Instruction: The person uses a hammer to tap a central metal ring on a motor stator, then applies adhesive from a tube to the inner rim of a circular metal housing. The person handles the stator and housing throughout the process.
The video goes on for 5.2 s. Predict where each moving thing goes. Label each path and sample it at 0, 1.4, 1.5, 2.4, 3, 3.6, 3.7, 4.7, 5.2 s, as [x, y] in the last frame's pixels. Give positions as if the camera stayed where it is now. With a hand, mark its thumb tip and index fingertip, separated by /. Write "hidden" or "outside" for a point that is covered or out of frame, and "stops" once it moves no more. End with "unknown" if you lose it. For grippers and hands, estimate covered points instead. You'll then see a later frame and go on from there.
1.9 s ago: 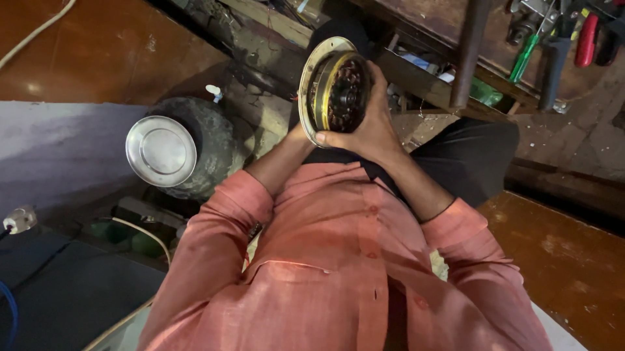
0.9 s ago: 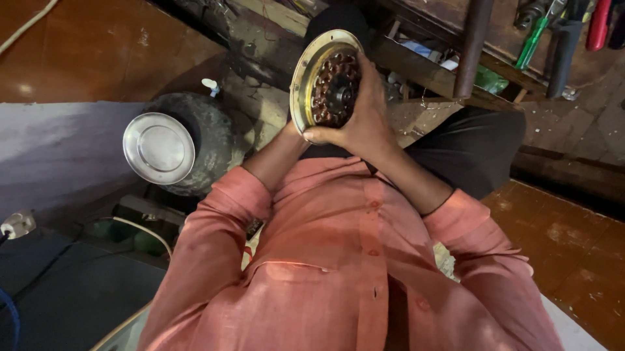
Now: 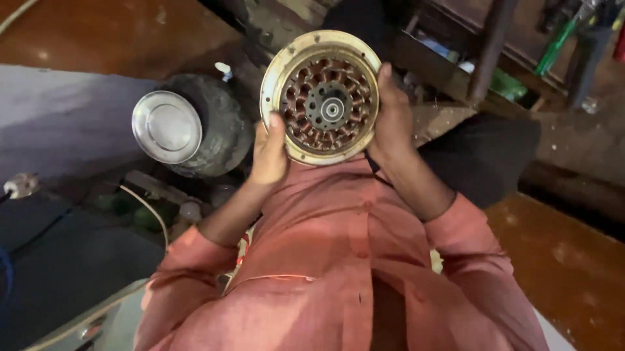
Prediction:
fan motor stator in cream housing: [321, 98] [340, 127] [338, 127] [334, 121] [335, 122] [345, 124] [349, 132] [302, 148] [328, 139]
left hand: [274, 111]/[298, 100] [256, 109]/[289, 100] [255, 108]/[289, 100] [259, 104]/[291, 93] [270, 98]/[297, 93] [289, 105]/[316, 100] [293, 110]/[319, 103] [278, 122]/[319, 117] [317, 103]/[361, 102]
right hand: [391, 67]/[359, 68] [381, 89]/[350, 88] [383, 90]/[352, 88] [525, 171]/[519, 169] [567, 212]/[561, 214] [514, 130]/[499, 128] [480, 102]/[445, 98] [350, 93]/[330, 116] [392, 102]/[409, 54]

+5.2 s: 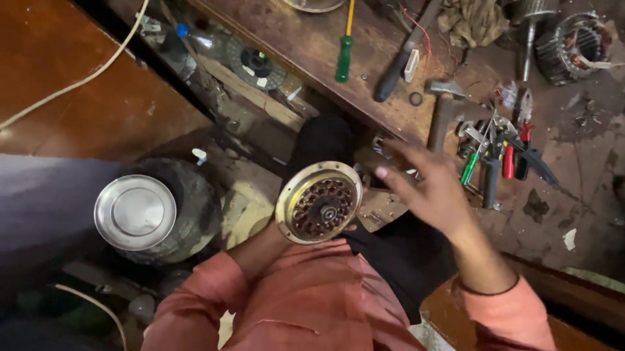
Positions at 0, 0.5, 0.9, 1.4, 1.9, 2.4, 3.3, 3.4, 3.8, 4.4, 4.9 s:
fan motor stator in cream housing: [319, 203] [317, 205] [314, 208] [310, 200] [312, 193] [315, 185] [341, 162] [345, 166] [355, 172] [361, 172] [366, 174]
round metal housing cover: [314, 3] [314, 3] outside outside outside [487, 126] [395, 178] [387, 177] [372, 181] [363, 181] [367, 187]
left hand: [310, 173]/[346, 174] [312, 179]/[349, 184] [310, 181]/[347, 190] [306, 172]/[344, 181] [311, 164]/[346, 172] [311, 158]/[345, 167] [323, 145]/[340, 132] [325, 149]/[339, 131] [330, 153]/[340, 131] [334, 154]/[339, 131] [340, 157]/[343, 131]
right hand: [377, 173]/[386, 141] [322, 45]/[318, 51] outside [353, 21]/outside [370, 18]/outside [462, 135]/[428, 102] [423, 189]/[402, 162] [420, 188]/[399, 160] [415, 186]/[382, 157] [408, 179]/[375, 153] [408, 178]/[378, 155]

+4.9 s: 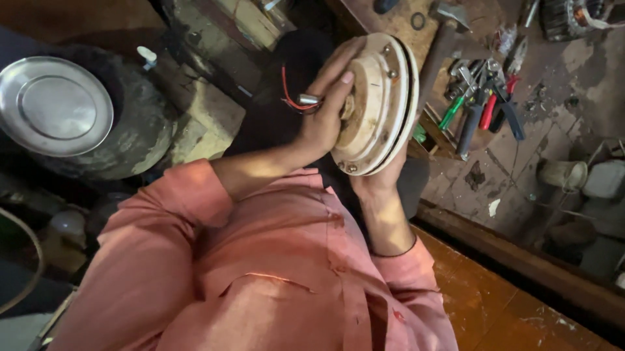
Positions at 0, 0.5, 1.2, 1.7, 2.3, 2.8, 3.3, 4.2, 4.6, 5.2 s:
fan motor stator in cream housing: [370, 103] [382, 103] [395, 113] [391, 126] [382, 141] [344, 120] [304, 107] [389, 127] [402, 123] [399, 123]
round metal housing cover: [401, 109] [426, 108] hidden hidden hidden [356, 128] [321, 114] [432, 137] [452, 130] hidden
left hand: [347, 75]/[357, 43] [360, 82]/[366, 42] [383, 101]/[396, 57] [384, 115]/[404, 79] [376, 135]/[403, 105] [336, 98]/[359, 83] [311, 93]/[337, 92] [367, 107]/[375, 68] [379, 103]/[384, 59] [380, 104]/[393, 58]
right hand: [413, 118]/[385, 86] [415, 124]/[383, 92] [366, 116]/[381, 87] [400, 127]/[398, 96] [369, 144]/[384, 112] [383, 133]/[362, 116] [343, 138]/[386, 82] [401, 163]/[403, 114] [426, 169]/[415, 122] [406, 149]/[383, 126]

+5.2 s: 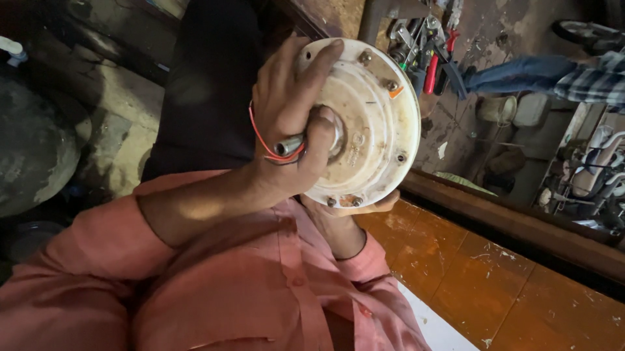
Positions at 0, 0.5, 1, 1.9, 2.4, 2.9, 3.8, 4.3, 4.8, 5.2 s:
fan motor stator in cream housing: [350, 123] [349, 129] [351, 126] [353, 126] [267, 113] [294, 124] [320, 130] [316, 129] [327, 125] [398, 140]
round metal housing cover: hidden hidden hidden hidden [288, 116] [319, 127] hidden hidden hidden [307, 121]
left hand: [322, 114]/[328, 54] [328, 122]/[348, 61] [323, 109]/[339, 57] [318, 111]/[330, 52] [264, 96]/[294, 89] [279, 101]/[279, 56] [280, 124]/[310, 122] [279, 124]/[304, 123] [280, 121]/[308, 117] [278, 106]/[319, 113]
right hand: [362, 146]/[331, 113] [363, 150]/[332, 112] [404, 165]/[387, 116] [367, 151]/[334, 108] [367, 145]/[388, 82] [340, 158]/[328, 102] [347, 149]/[354, 121] [328, 148]/[352, 119] [355, 142]/[366, 129] [451, 172]/[450, 158]

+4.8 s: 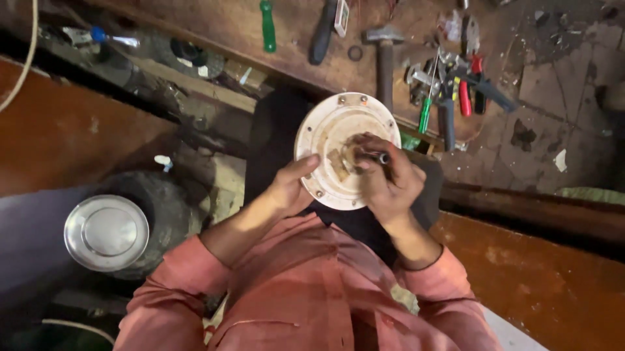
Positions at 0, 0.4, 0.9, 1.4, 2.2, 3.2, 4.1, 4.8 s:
fan motor stator in cream housing: [348, 150] [389, 145] [490, 141] [479, 141] [490, 139] outside outside outside
round metal housing cover: hidden [337, 152] [357, 143] [356, 142] [335, 147] [318, 178] [305, 177] [298, 163]
left hand: [312, 156]/[341, 149] [309, 146]/[348, 143] [311, 141]/[349, 133] [317, 141]/[350, 133] [281, 126]/[317, 117] [290, 174]/[312, 176] [274, 175]/[299, 175] [265, 154]/[292, 153]
right hand: [368, 157]/[373, 144] [445, 160]/[448, 149] [531, 154]/[514, 128] [514, 152]/[496, 130] [526, 151]/[506, 130] outside outside outside

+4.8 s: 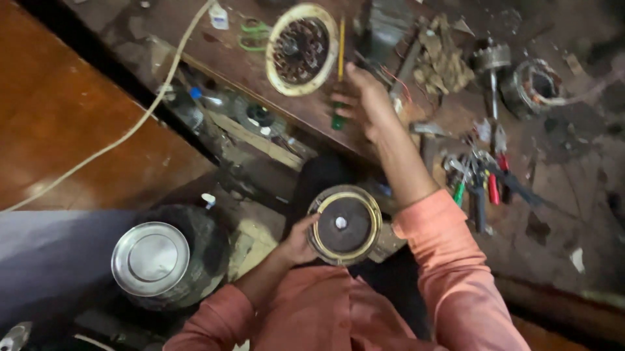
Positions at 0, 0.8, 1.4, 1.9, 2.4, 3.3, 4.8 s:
round metal housing cover: [344, 225] [354, 200] [383, 169] [397, 160] [413, 149] [413, 143] [409, 147]
hammer with wooden handle: [428, 154] [445, 155] [443, 155] [460, 162] [494, 187] [493, 193] [392, 207]
left hand: [316, 213]/[338, 215] [318, 191]/[338, 181] [364, 164]/[373, 158] [363, 151]/[371, 147] [389, 161]/[387, 162] [379, 167]/[380, 170] [378, 222]/[385, 205]
right hand: [354, 66]/[343, 68] [417, 181]/[438, 165] [424, 170]/[440, 157] [435, 178]/[437, 169] [431, 197]/[451, 187] [432, 203]/[437, 204] [390, 219]/[403, 209]

